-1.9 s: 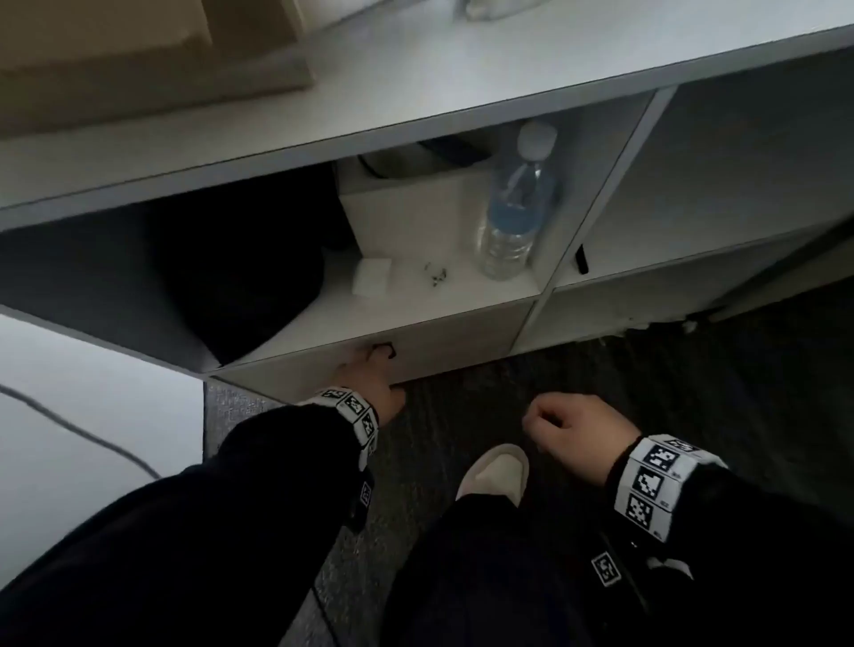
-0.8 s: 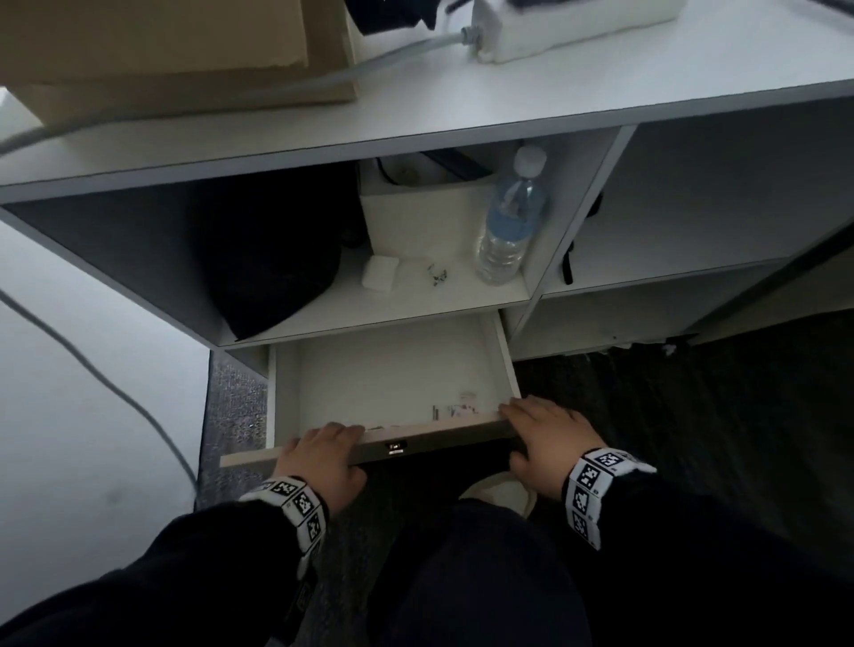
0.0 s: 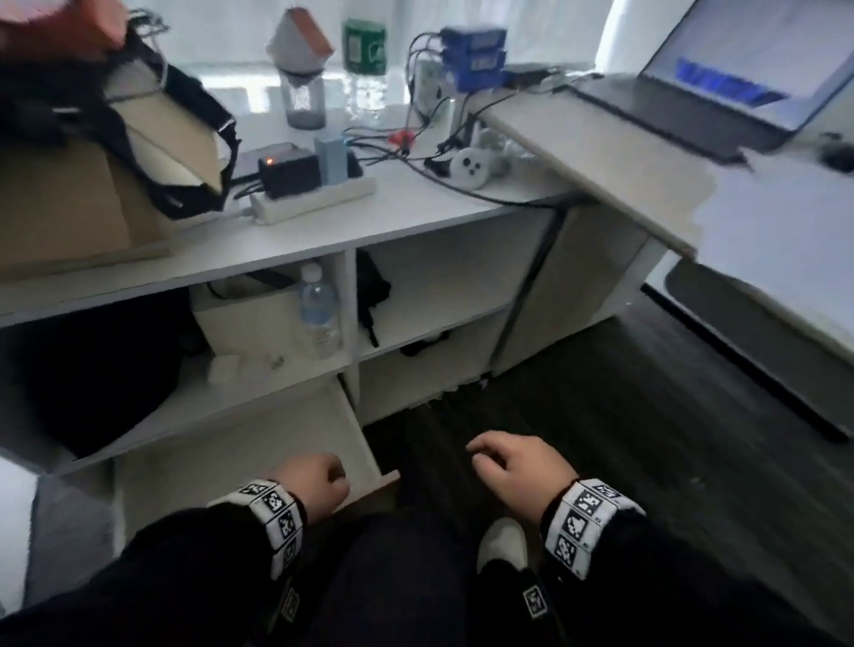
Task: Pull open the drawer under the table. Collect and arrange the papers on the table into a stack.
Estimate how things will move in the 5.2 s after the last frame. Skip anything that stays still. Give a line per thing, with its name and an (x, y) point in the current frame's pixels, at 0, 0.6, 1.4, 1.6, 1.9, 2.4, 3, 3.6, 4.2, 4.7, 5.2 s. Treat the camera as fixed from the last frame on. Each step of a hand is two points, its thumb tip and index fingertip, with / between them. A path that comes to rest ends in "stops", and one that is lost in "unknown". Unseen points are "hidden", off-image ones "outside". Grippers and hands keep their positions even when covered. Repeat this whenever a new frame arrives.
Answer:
left hand: (345, 481)/(344, 480) (738, 580)/(756, 598) outside outside outside outside unknown
right hand: (474, 457)/(462, 449) outside outside outside outside unknown

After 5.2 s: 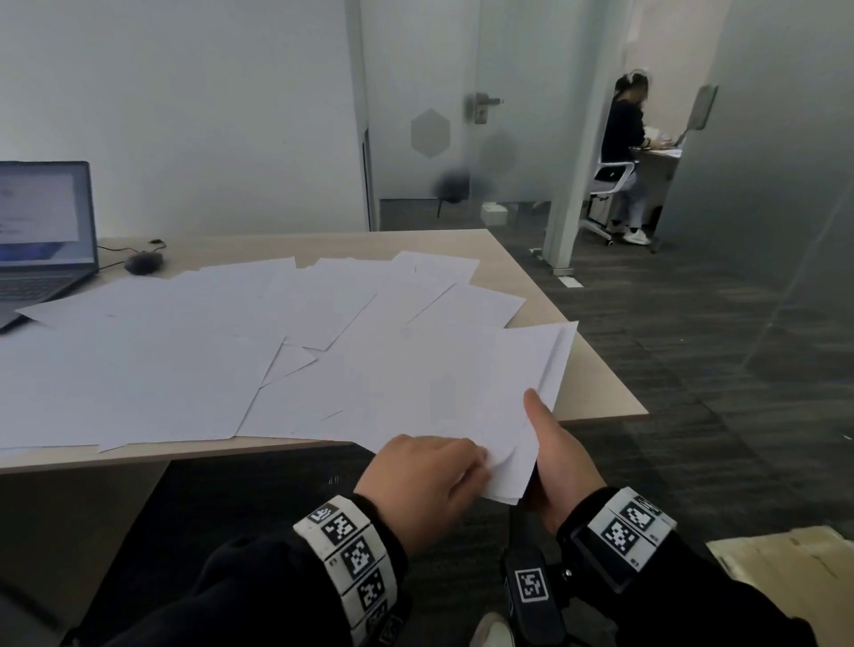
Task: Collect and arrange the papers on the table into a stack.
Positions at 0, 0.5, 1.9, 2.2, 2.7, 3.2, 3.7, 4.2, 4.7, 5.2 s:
stack of white paper: (487, 407) (524, 400) (548, 415) (536, 415) (535, 398) (498, 440) (476, 445) (523, 396) (496, 418) (482, 434)
white paper sheet: hidden (389, 409) (516, 401) (511, 414) (551, 474) (485, 448) hidden hidden hidden hidden
white paper sheet: hidden hidden (351, 384) (351, 384) (351, 384) (351, 384) (321, 385) (322, 383) (275, 333) (456, 413)
left hand: (487, 467)/(474, 471) (385, 443)/(386, 394) (510, 444)/(533, 427) (423, 449)/(450, 402) (470, 436)/(483, 425) (388, 408)/(404, 380) (378, 419)/(363, 377) (304, 422)/(317, 416) (260, 355)/(258, 373) (490, 483)/(453, 478)
right hand: (518, 394)/(492, 417) (575, 418)/(561, 406) (577, 434)/(559, 422) (577, 421)/(561, 415) (589, 435)/(578, 432) (574, 410)/(535, 428) (538, 468)/(527, 467) (582, 427)/(569, 412) (553, 439)/(541, 424) (545, 412)/(525, 425)

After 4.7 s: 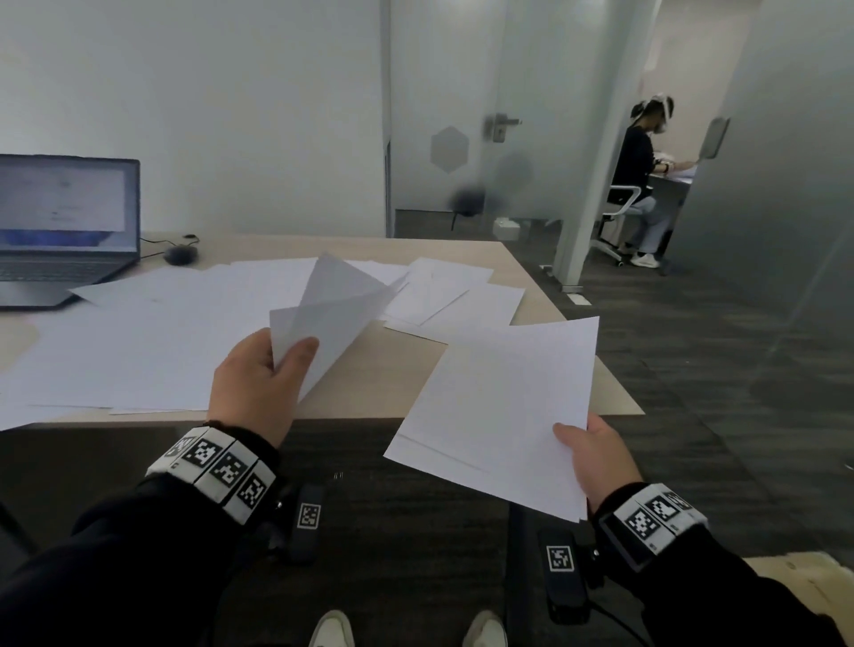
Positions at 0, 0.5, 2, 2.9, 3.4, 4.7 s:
stack of white paper: (504, 411) (493, 420) (488, 390) (515, 285) (601, 376) (469, 390)
white paper sheet: (331, 313) (480, 381) hidden hidden hidden hidden
white paper sheet: (470, 312) (470, 312) hidden hidden (459, 343) hidden
left hand: (307, 336)/(302, 352) (499, 457)/(466, 452) (418, 376)/(414, 367) (441, 330)/(447, 330) (455, 421)/(444, 377) (381, 402)/(358, 360)
right hand: (555, 431)/(545, 417) (549, 404)/(531, 416) (546, 430)/(535, 416) (537, 363)/(538, 361) (615, 422)/(609, 405) (497, 420)/(488, 412)

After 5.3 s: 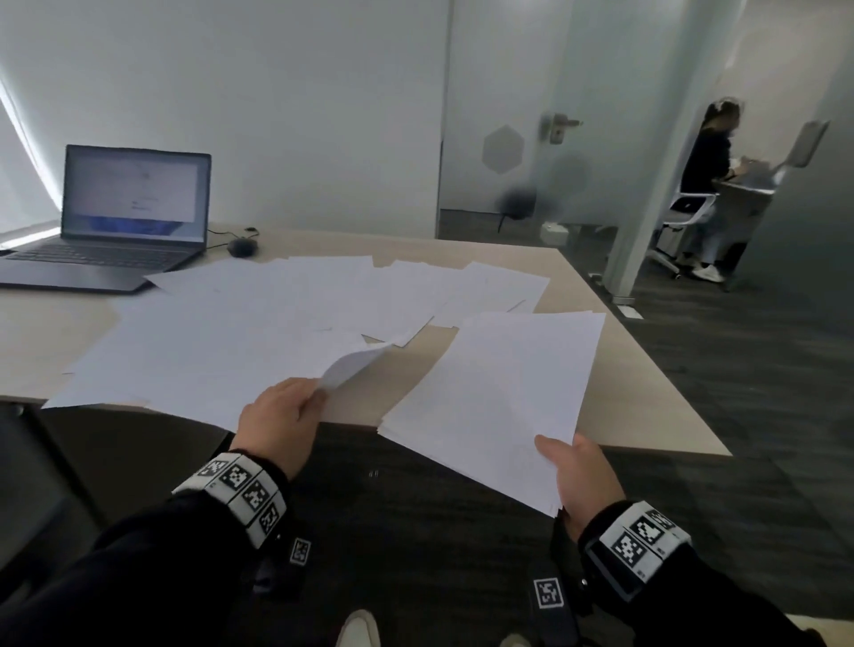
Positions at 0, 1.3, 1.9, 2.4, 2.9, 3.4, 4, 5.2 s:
stack of white paper: (500, 400) (477, 425) (450, 442) (433, 431) (420, 432) (428, 428) (417, 444) (385, 335)
white paper sheet: (344, 367) (443, 402) (439, 421) hidden hidden hidden hidden hidden
white paper sheet: hidden (296, 370) (296, 370) (297, 371) (362, 412) hidden hidden hidden
white paper sheet: hidden hidden hidden hidden hidden (303, 374) (359, 380) hidden
left hand: (320, 388)/(326, 395) (360, 441)/(400, 442) (376, 433)/(398, 399) (279, 396)/(300, 394) (330, 455)/(368, 449) (260, 415)/(287, 391) (310, 451)/(339, 427) (243, 421)/(242, 356)
right hand: (536, 443)/(525, 434) (524, 430)/(508, 438) (508, 453)/(494, 455) (488, 447)/(474, 449) (486, 418)/(463, 441) (486, 441)/(473, 446) (458, 449)/(447, 449) (424, 367)/(412, 357)

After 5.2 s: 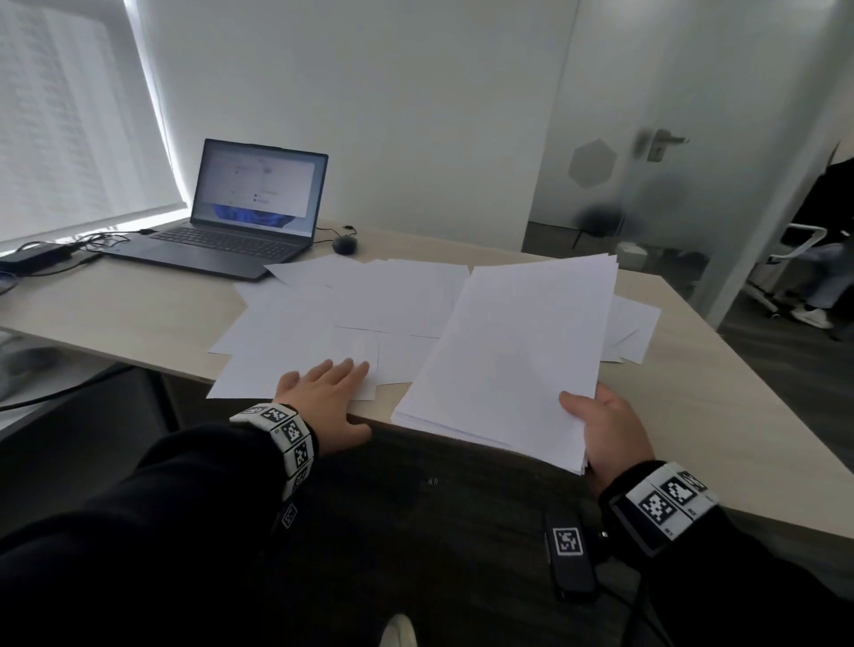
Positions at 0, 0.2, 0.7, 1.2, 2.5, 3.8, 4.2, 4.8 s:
stack of white paper: (520, 358) (539, 345) (525, 349) (526, 355) (509, 385) (496, 390) (491, 400) (469, 410)
white paper sheet: (291, 360) (285, 370) (255, 365) (267, 368) (377, 375) (376, 374) (405, 377) (406, 374)
left hand: (367, 424)/(366, 358) (354, 426)/(351, 373) (283, 414)/(306, 384) (314, 418)/(341, 379) (409, 438)/(433, 408) (489, 448)/(463, 408) (421, 482)/(452, 453) (359, 455)/(423, 433)
right hand: (559, 397)/(550, 385) (564, 384)/(557, 375) (554, 384)/(548, 376) (560, 389)/(550, 379) (544, 362)/(528, 385) (521, 401)/(512, 394) (521, 399)/(513, 395) (509, 414)/(507, 396)

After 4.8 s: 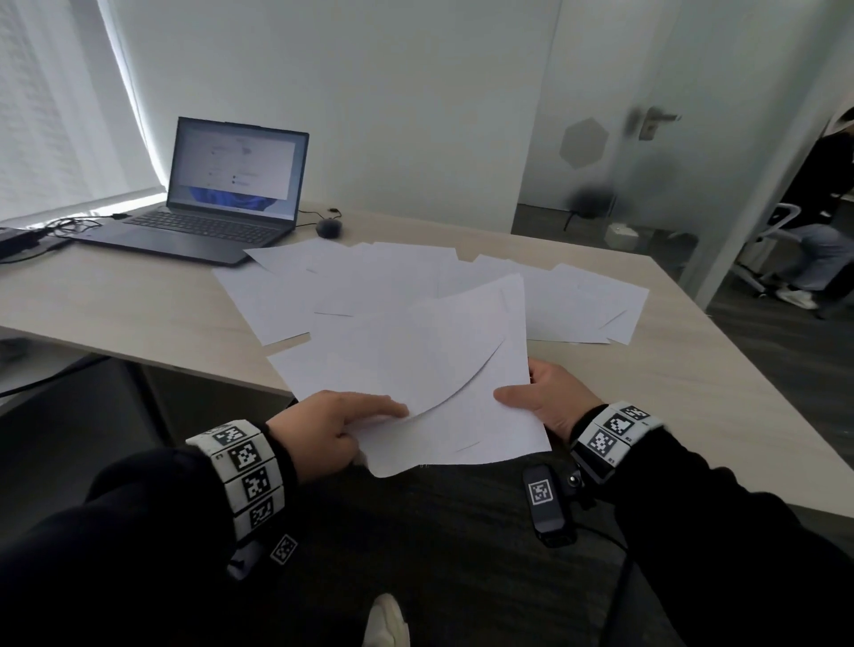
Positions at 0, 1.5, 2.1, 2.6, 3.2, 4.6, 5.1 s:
stack of white paper: (454, 394) (433, 373) (440, 372) (518, 361) (657, 268) (637, 305) (598, 315)
white paper sheet: (387, 358) (413, 366) hidden hidden hidden hidden hidden
left hand: (340, 441)/(406, 417) (402, 422)/(423, 422) (398, 406)/(373, 369) (452, 388)/(418, 346) (563, 333)/(567, 311) (485, 371)/(483, 360) (446, 336)/(421, 319)
right hand: (494, 396)/(492, 378) (504, 366)/(492, 376) (492, 383)/(487, 382) (574, 414)/(562, 392) (692, 376)/(688, 368) (643, 376)/(645, 382) (604, 366)/(602, 365)

